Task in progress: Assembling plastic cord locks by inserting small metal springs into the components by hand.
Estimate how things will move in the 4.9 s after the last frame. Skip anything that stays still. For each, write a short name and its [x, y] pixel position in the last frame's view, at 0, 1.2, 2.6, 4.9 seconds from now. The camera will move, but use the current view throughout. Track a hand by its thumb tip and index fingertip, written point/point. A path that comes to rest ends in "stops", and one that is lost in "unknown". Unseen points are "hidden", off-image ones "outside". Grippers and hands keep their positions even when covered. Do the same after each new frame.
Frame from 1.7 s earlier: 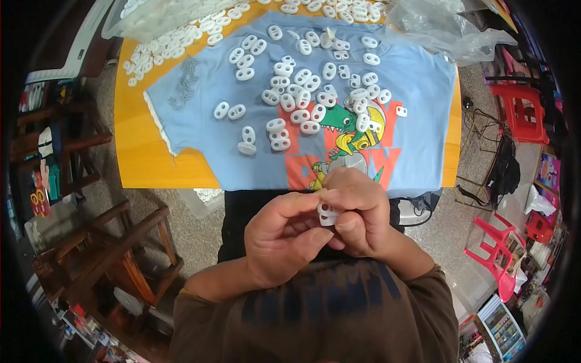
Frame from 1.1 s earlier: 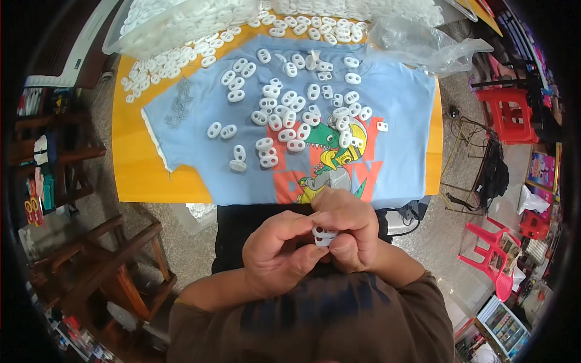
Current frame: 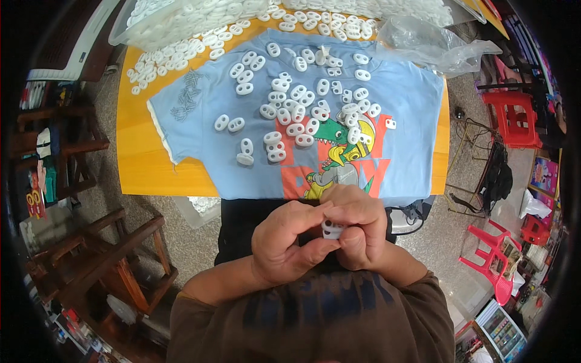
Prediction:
white two-hole cord lock: [332, 230] [325, 227] [327, 253] hidden
left hand: [336, 242]/[326, 211] [332, 241]/[316, 212] [329, 260]/[320, 242] [231, 216]/[240, 225]
right hand: [343, 240]/[330, 214] [342, 237]/[314, 216] outside [368, 197]/[352, 194]

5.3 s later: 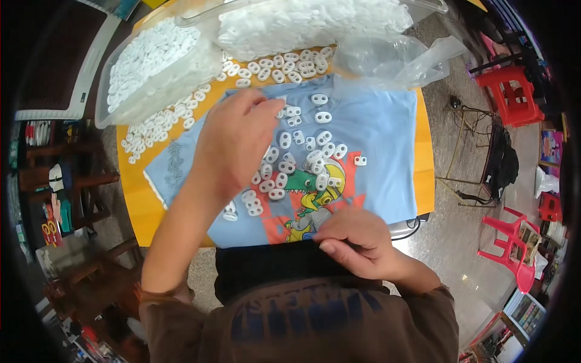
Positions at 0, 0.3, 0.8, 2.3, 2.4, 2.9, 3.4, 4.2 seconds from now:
white cord lock plunger: [310, 143] [310, 143] [310, 143] hidden hidden hidden hidden [295, 221]
left hand: [268, 123]/[275, 109] [269, 120]/[272, 110] [255, 96]/[256, 89] [309, 145]/[314, 134] [311, 149]/[317, 138] [305, 151]/[312, 138] [304, 156]/[316, 143] [277, 231]/[276, 210]
right hand: [326, 246]/[323, 242] [335, 221]/[335, 217] [336, 219]/[335, 211] [328, 224]/[332, 213] [330, 224]/[332, 213] [331, 221]/[334, 212] [334, 219]/[334, 210] [293, 224]/[286, 215]

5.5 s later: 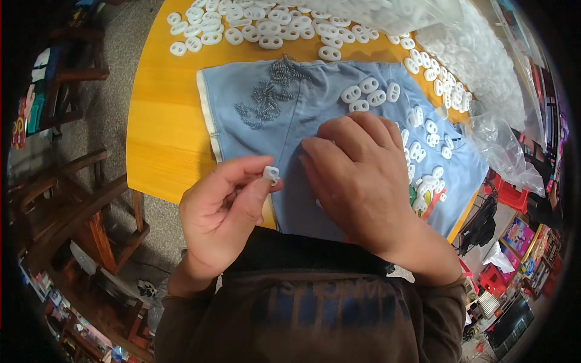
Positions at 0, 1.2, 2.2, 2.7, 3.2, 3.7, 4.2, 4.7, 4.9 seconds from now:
white cord lock plunger: [271, 174] [353, 238] [364, 240] [363, 235] [348, 222] [351, 220] [386, 232] [396, 245] [395, 243]
small metal spring: hidden [364, 246] [369, 241] [371, 239] [356, 224] [357, 225] [393, 234] [403, 242] [402, 240]
white oval cord lock housing: [439, 185] [439, 185] [439, 185] [439, 185] [439, 185] [436, 184] [443, 217] [417, 231] [415, 230]
left hand: [264, 189]/[266, 163] [339, 244]/[351, 223] [353, 250]/[362, 233] [356, 246]/[362, 227] [345, 225]/[346, 210] [350, 223]/[346, 208] [384, 237]/[386, 213] [389, 251]/[400, 230] [390, 248]/[398, 229]
right hand: [322, 165]/[316, 148] [369, 248]/[375, 246] [377, 246]/[383, 243] [378, 241]/[384, 241] [405, 237]/[417, 223] [436, 194]/[447, 179] [440, 222]/[447, 208] [427, 236]/[419, 217] [424, 235]/[419, 212]

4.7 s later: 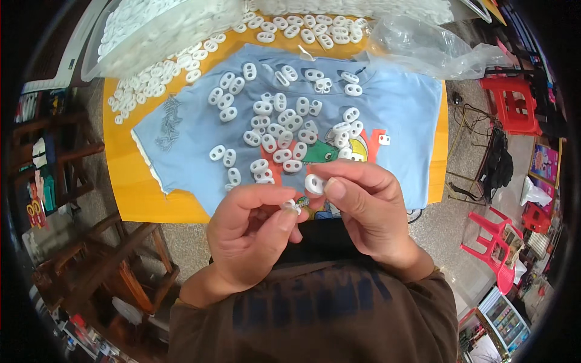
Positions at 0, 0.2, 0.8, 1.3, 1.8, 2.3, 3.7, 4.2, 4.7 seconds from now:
white oval cord lock housing: [315, 184] [309, 183] [304, 191] [301, 195] [293, 198] [299, 191] [300, 194] [306, 199] [309, 202]
left hand: [289, 214]/[285, 188] [291, 211]/[284, 188] [287, 208]/[281, 187] [286, 211]/[281, 190] [284, 221]/[274, 200] [281, 215]/[273, 194] [292, 220]/[286, 181] [291, 221]/[289, 184] [292, 223]/[291, 187]
right hand: [334, 186]/[315, 168] [328, 186]/[310, 163] [320, 176]/[302, 184] [312, 182]/[292, 179] [306, 197]/[287, 185] [313, 190]/[293, 173] [312, 203]/[305, 181] [305, 222]/[299, 185] [309, 220]/[301, 189]

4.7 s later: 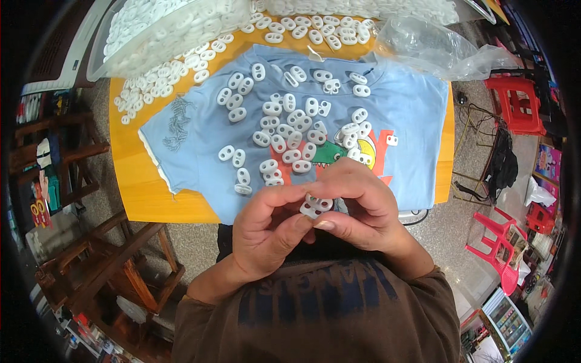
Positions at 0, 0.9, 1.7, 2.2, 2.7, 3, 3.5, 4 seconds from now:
white cord lock plunger: [310, 210] [321, 217] [325, 221] [327, 217] [330, 217] [332, 219] [328, 219] [324, 219]
white oval cord lock housing: [320, 202] [323, 207] [326, 215] [329, 210] [332, 209] [334, 213] [329, 214] [325, 214]
left hand: [302, 223]/[301, 188] [308, 223]/[302, 190] [320, 231]/[310, 206] [327, 230]/[314, 197] [331, 231]/[319, 199] [330, 234]/[319, 204] [331, 225]/[322, 207] [321, 229]/[310, 205]
right hand: [319, 221]/[312, 190] [318, 231]/[310, 192] [327, 236]/[315, 202] [335, 229]/[321, 195] [341, 225]/[324, 191] [340, 232]/[325, 198] [342, 226]/[329, 197] [329, 232]/[316, 203]

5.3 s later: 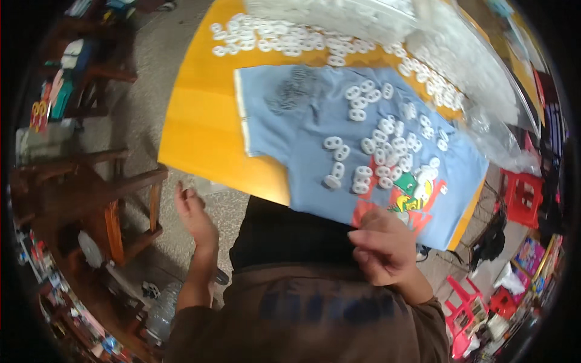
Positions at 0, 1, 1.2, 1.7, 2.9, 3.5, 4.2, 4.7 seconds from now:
white oval cord lock housing: [333, 142] [328, 142] [338, 158] [342, 170] [374, 196] [335, 151] [335, 146] [337, 145]
left hand: [192, 192]/[182, 182] [320, 150]/[335, 133] [331, 162]/[338, 141] [336, 177]/[342, 152] [361, 206]/[373, 183] [326, 155]/[334, 142] [328, 152]/[333, 136] [331, 152]/[335, 138]
right hand: [352, 249]/[349, 234] [478, 328]/[436, 339] [479, 315]/[431, 323] [403, 218]/[410, 198] [387, 206]/[390, 192] [406, 183]/[416, 155] [401, 133]/[397, 112] [397, 136]/[389, 115]

